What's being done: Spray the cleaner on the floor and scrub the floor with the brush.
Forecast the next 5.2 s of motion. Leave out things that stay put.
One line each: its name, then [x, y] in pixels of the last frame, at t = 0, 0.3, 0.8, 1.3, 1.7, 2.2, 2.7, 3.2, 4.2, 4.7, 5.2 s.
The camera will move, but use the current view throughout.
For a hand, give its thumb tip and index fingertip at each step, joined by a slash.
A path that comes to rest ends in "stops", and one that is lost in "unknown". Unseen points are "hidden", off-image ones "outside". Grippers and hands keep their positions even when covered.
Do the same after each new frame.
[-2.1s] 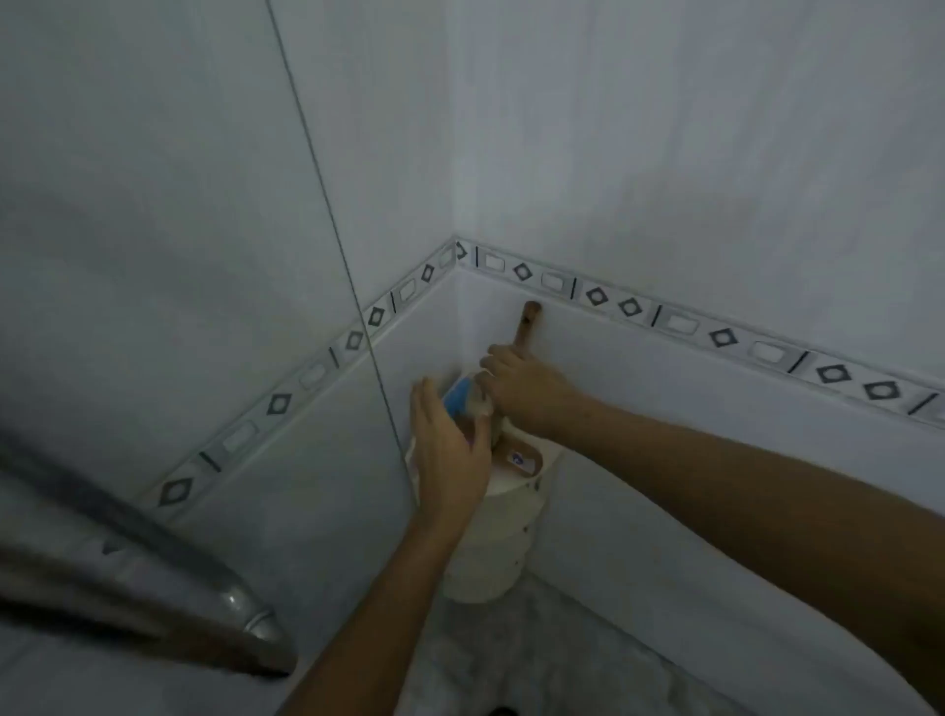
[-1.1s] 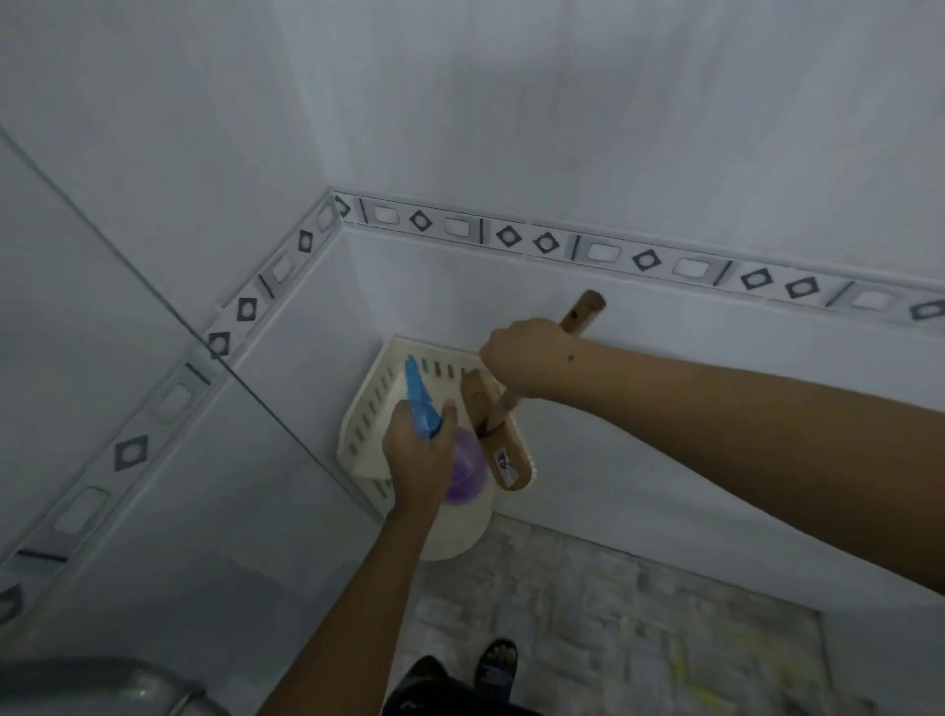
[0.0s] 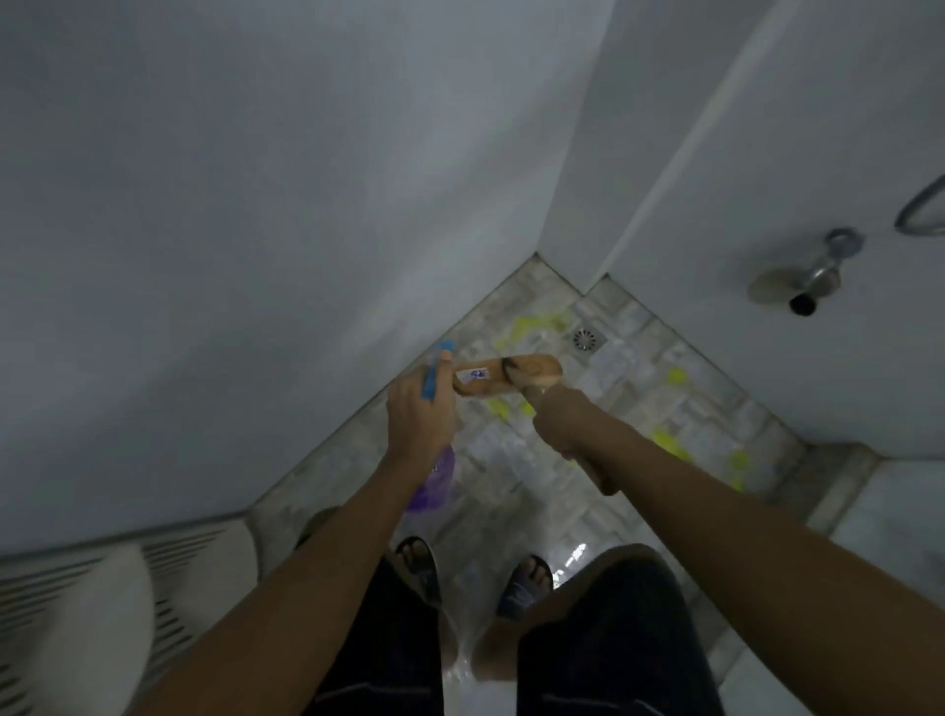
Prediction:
purple spray bottle with blue nozzle: [433, 461] [436, 434] [428, 447] [432, 454] [436, 455] [435, 453] [435, 438] [431, 438] [455, 436] [450, 432] [455, 415]
wooden scrub brush with handle: [520, 381] [493, 394] [489, 411] [490, 436] [491, 440] [491, 439] [484, 386] [487, 386] [509, 431] [513, 427] [523, 394]
left hand: [441, 353]/[450, 399] [453, 360]/[445, 393] [451, 383]/[444, 410] [467, 393]/[456, 418] [480, 403]/[467, 425] [482, 402]/[467, 424] [464, 375]/[459, 404] [460, 375]/[453, 397] [494, 381]/[487, 397] [491, 376]/[477, 396] [498, 357]/[484, 377]
right hand: [550, 415]/[542, 402] [507, 420]/[505, 406] [500, 442]/[500, 427] [496, 465]/[499, 453] [493, 469]/[499, 465] [492, 469]/[500, 464] [482, 412]/[485, 400] [489, 411]/[492, 409] [504, 463]/[509, 465] [510, 454]/[511, 454] [522, 417]/[524, 412]

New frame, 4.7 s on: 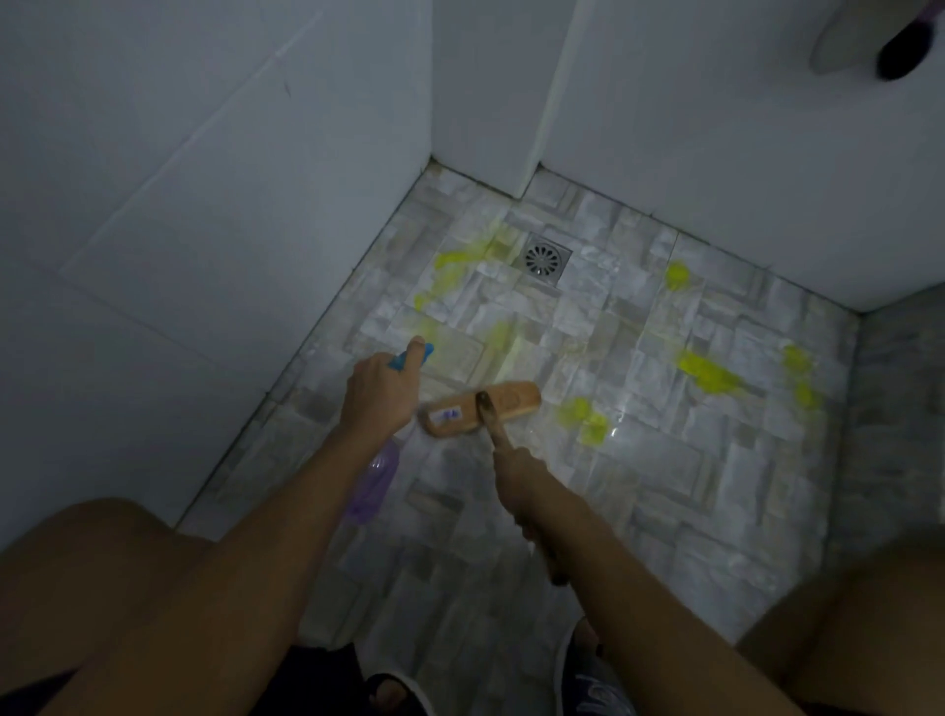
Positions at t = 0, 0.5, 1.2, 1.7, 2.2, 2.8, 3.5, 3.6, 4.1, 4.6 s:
purple spray bottle with blue nozzle: [378, 465] [377, 429] [415, 405] [407, 391] [391, 389] [406, 389] [432, 358] [427, 365] [396, 337] [380, 336]
wooden scrub brush with handle: [489, 415] [486, 355] [489, 316] [438, 249] [451, 254] [470, 249] [505, 282] [505, 285] [485, 274] [483, 277]
left hand: [423, 332]/[408, 383] [423, 289]/[411, 343] [443, 257]/[430, 325] [404, 272]/[409, 323] [386, 265]/[392, 317] [416, 272]/[415, 322] [449, 245]/[448, 298] [437, 250]/[434, 297] [406, 239]/[408, 287] [384, 239]/[387, 275]
right hand: [500, 463]/[499, 462] [498, 394]/[495, 385] [501, 368]/[494, 365] [457, 283]/[446, 285] [465, 282]/[459, 272] [486, 278]/[477, 271] [525, 320]/[522, 326] [522, 320]/[522, 329] [499, 296]/[495, 298] [496, 302]/[504, 322]

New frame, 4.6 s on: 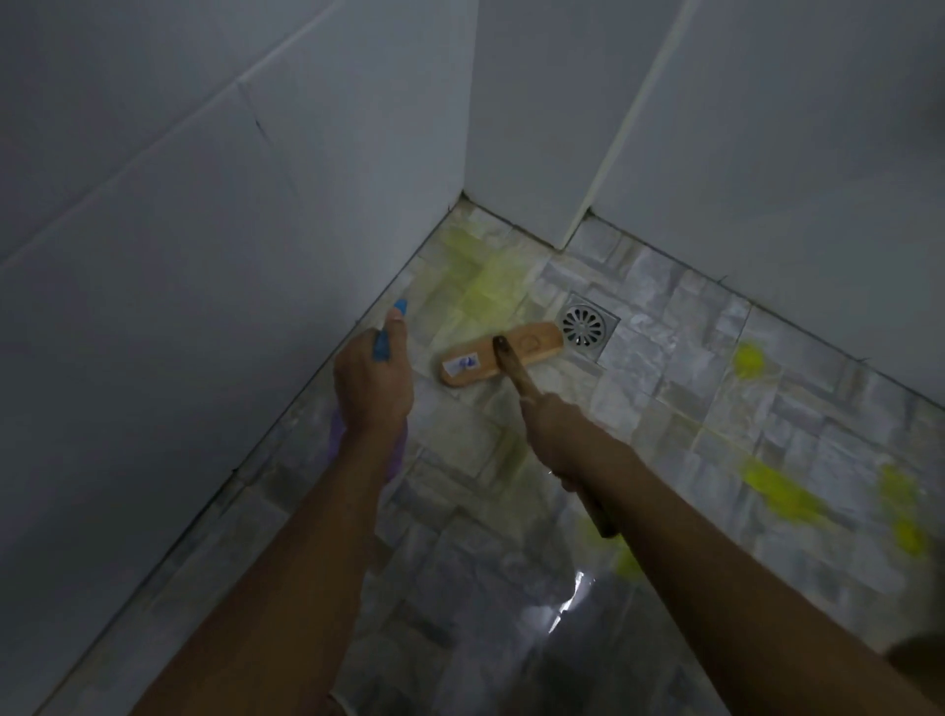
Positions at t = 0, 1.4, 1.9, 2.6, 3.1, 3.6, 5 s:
purple spray bottle with blue nozzle: [372, 428] [363, 433] [374, 457] [453, 563] [486, 609] [503, 554] [430, 522]
wooden scrub brush with handle: [509, 359] [498, 332] [472, 305] [685, 511] [691, 662] [645, 494] [574, 509]
left hand: [387, 310]/[391, 345] [367, 313]/[378, 361] [390, 331]/[394, 378] [566, 445]/[520, 486] [635, 538]/[570, 562] [626, 451]/[580, 495] [510, 382]/[480, 440]
right hand: [523, 396]/[531, 416] [521, 361]/[536, 379] [492, 343]/[495, 351] [672, 558]/[651, 590] outside [644, 546]/[628, 557] [590, 562]/[573, 567]

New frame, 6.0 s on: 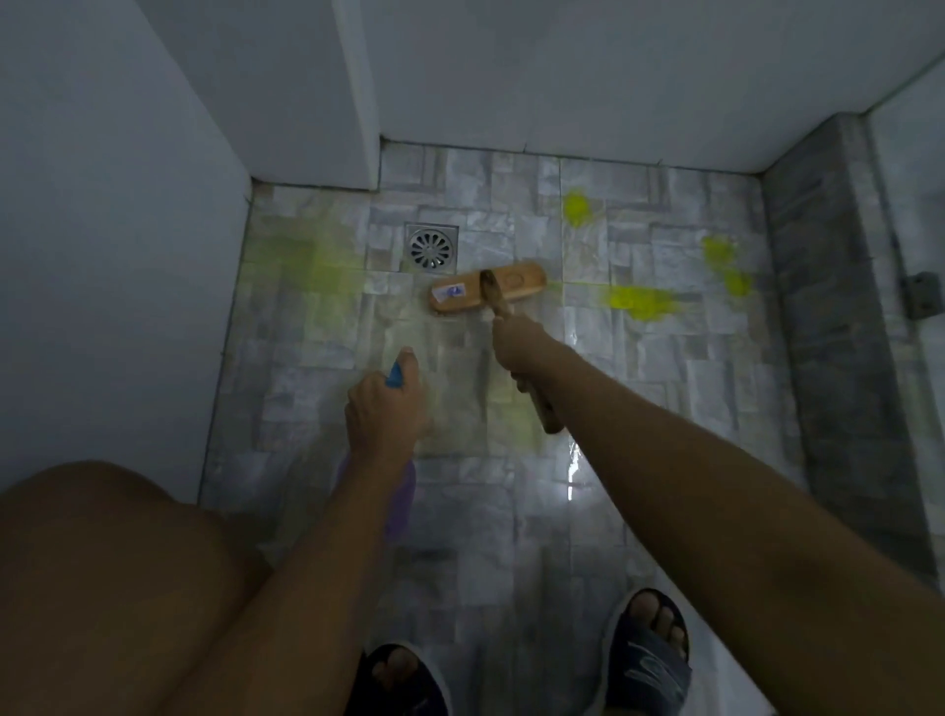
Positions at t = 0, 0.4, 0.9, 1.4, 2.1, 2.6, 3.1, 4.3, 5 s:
purple spray bottle with blue nozzle: [391, 481] [404, 476] [394, 477] [402, 466] [541, 408] [600, 391] [557, 356] [550, 358] [554, 340]
wooden scrub brush with handle: [493, 292] [541, 429] [517, 386] [511, 349] [684, 356] [696, 344] [660, 290] [655, 305] [670, 313]
left hand: [405, 345]/[400, 400] [409, 336]/[407, 391] [398, 334]/[393, 379] [405, 329]/[412, 372] [611, 334]/[591, 363] [659, 318]/[633, 338] [608, 291]/[584, 313] [587, 271]/[579, 293] [590, 242]/[588, 283]
right hand: [503, 327]/[503, 339] [555, 474]/[558, 483] [531, 424]/[533, 435] [521, 376]/[521, 393] [696, 383]/[674, 372] [707, 392]/[694, 397] [677, 327]/[665, 330] [667, 335]/[660, 358] [679, 340]/[680, 369]

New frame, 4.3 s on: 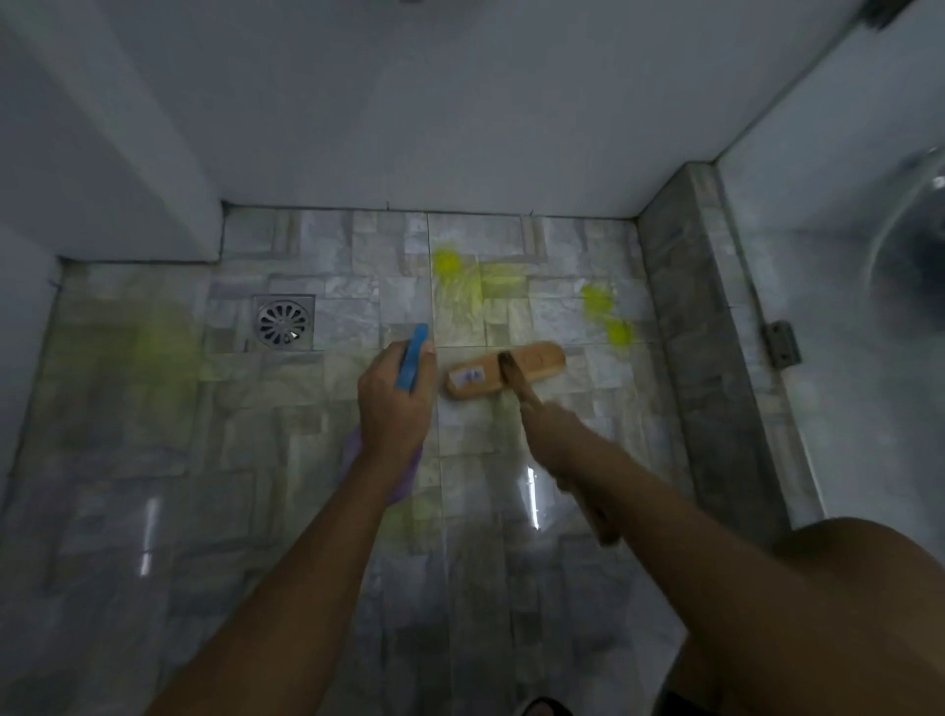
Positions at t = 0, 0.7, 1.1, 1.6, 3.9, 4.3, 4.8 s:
purple spray bottle with blue nozzle: [390, 450] [395, 428] [385, 384] [375, 386] [371, 373] [387, 349] [389, 348]
wooden scrub brush with handle: [514, 373] [532, 380] [507, 346] [460, 295] [455, 255] [481, 317] [481, 315]
left hand: [426, 349]/[422, 372] [427, 316]/[432, 359] [413, 272]/[407, 318] [388, 280]/[384, 311] [382, 265]/[376, 304] [418, 239]/[401, 278] [418, 237]/[404, 276]
right hand: [525, 408]/[526, 430] [542, 410]/[550, 439] [517, 377]/[523, 384] [482, 330]/[477, 334] [465, 279]/[464, 289] [487, 345]/[501, 376] [485, 344]/[499, 374]

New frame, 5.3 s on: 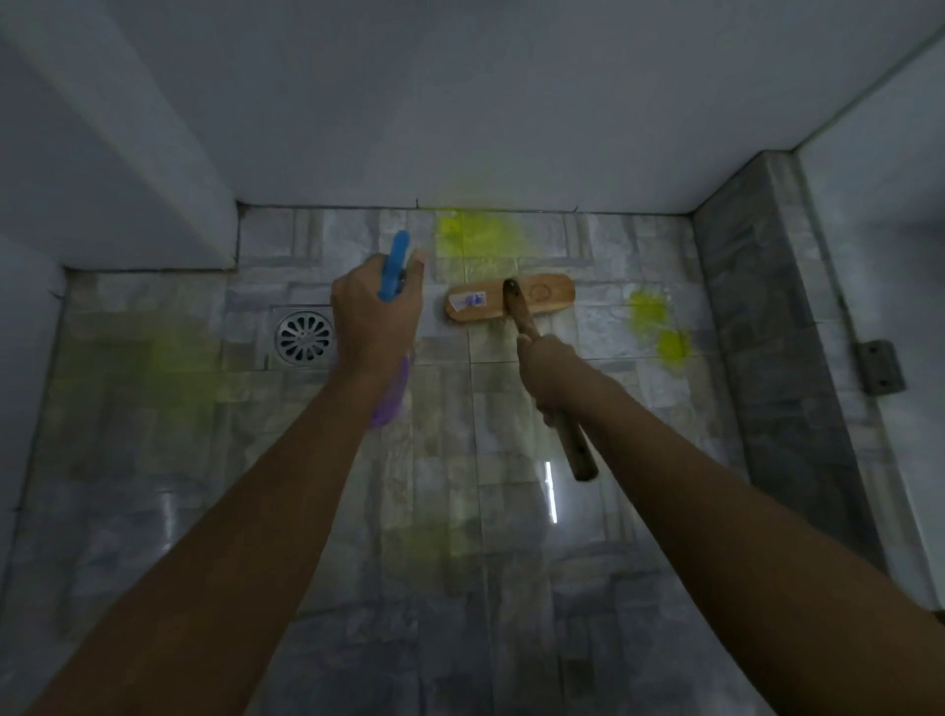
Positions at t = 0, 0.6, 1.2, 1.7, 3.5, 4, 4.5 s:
purple spray bottle with blue nozzle: [388, 372] [349, 371] [345, 370] [342, 370] [554, 405] [564, 393] [599, 400]
wooden scrub brush with handle: [515, 301] [524, 306] [509, 240] [482, 254] hidden hidden [713, 401]
left hand: [417, 251]/[399, 295] [356, 249]/[350, 293] [354, 252]/[347, 294] [347, 249]/[343, 292] [665, 376]/[630, 385] [680, 363]/[650, 378] [667, 322]/[644, 338]
right hand: [525, 347]/[522, 362] [534, 348]/[534, 365] [514, 291]/[508, 302] [495, 300]/[492, 313] unknown

